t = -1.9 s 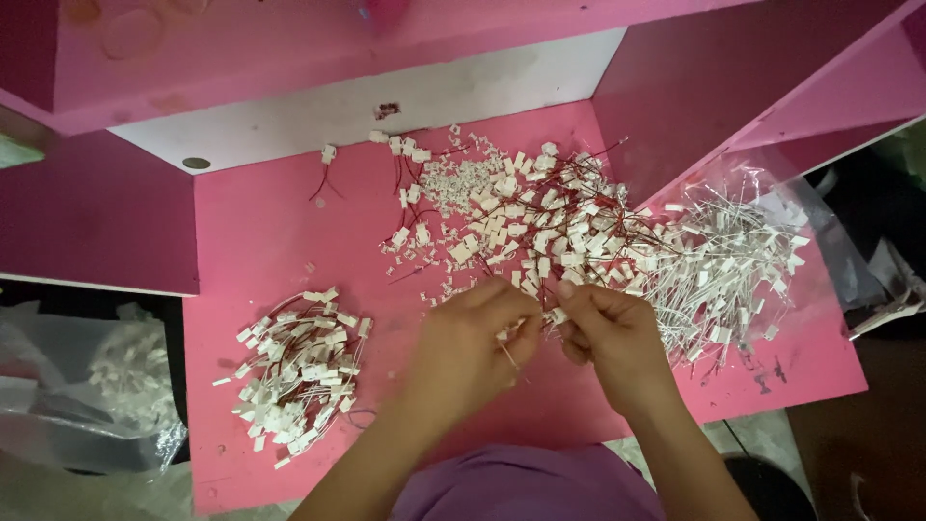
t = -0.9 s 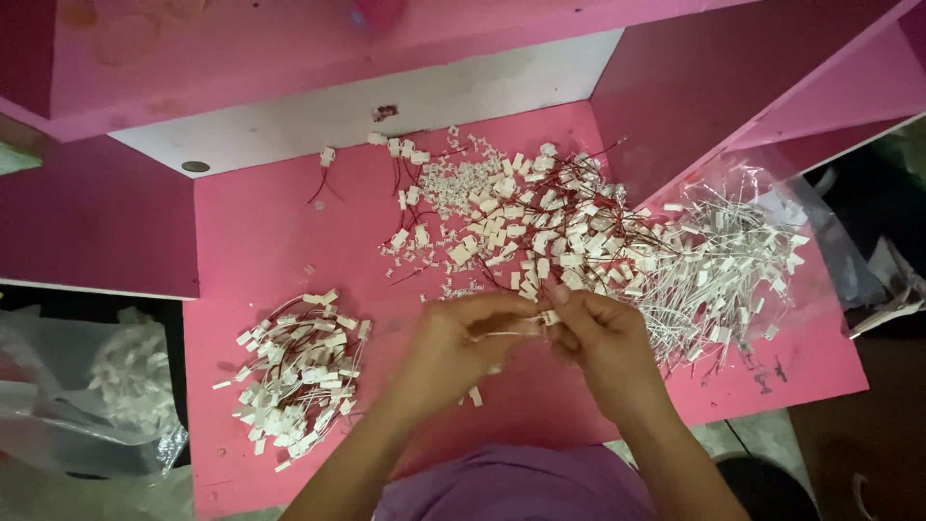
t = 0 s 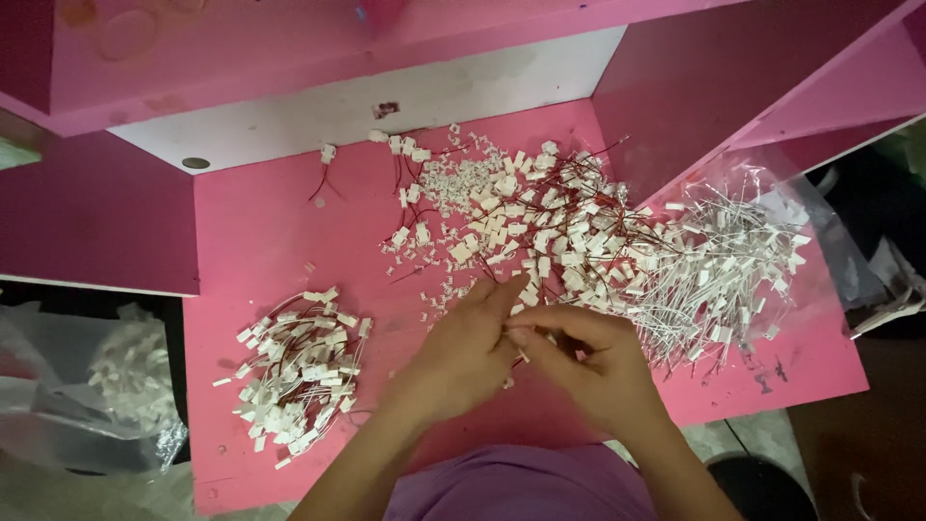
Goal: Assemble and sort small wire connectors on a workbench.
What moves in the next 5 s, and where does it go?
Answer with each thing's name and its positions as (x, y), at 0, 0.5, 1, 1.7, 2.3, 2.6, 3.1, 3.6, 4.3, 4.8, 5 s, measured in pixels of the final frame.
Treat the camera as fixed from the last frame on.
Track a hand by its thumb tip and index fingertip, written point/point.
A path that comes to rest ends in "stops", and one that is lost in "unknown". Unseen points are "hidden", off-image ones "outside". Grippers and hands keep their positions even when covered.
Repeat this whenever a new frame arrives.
white connector assembly with red and white wires: (521, 333) (538, 320) (539, 321) (540, 321) (542, 326) (511, 335) (522, 334) (535, 324) (542, 322) (522, 339) (521, 336)
left hand: (513, 340)/(521, 279) (515, 335)/(509, 327) (513, 334)/(505, 322) (533, 331)/(528, 320) (526, 335)/(529, 328) (419, 254)/(419, 254) (387, 266)/(382, 258) (523, 333)/(529, 312) (524, 325)/(527, 315) (488, 305)/(494, 294) (509, 310)/(511, 296)
right hand: (525, 344)/(517, 320) (579, 293)/(562, 310) (574, 295)/(558, 307) (554, 294)/(540, 311) (548, 301)/(541, 336) (546, 304)/(529, 324) (561, 301)/(539, 319) (557, 288)/(543, 316) (551, 297)/(540, 332) (532, 317)/(523, 327) (526, 319)/(516, 332)

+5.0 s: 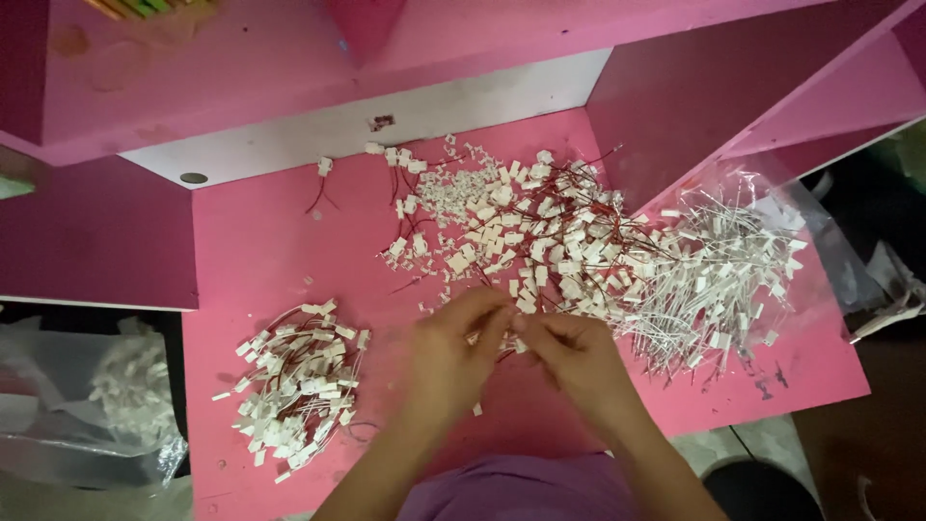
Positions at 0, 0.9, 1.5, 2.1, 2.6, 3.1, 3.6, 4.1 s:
white connector assembly with red and white wires: (517, 342) (515, 365) (514, 364) (515, 356) (516, 327) (515, 336) (291, 341) hidden
left hand: (504, 316)/(506, 302) (520, 337)/(515, 312) (513, 333)/(524, 313) (520, 331)/(527, 305) (512, 340)/(518, 312) (505, 350)/(515, 324) (297, 339)/(292, 330) (337, 177)/(300, 166)
right hand: (522, 324)/(512, 337) (538, 325)/(524, 325) (534, 325)/(523, 331) (538, 320)/(526, 326) (551, 315)/(542, 313) (529, 326)/(520, 326) (553, 314)/(546, 317) (590, 348)/(584, 347)

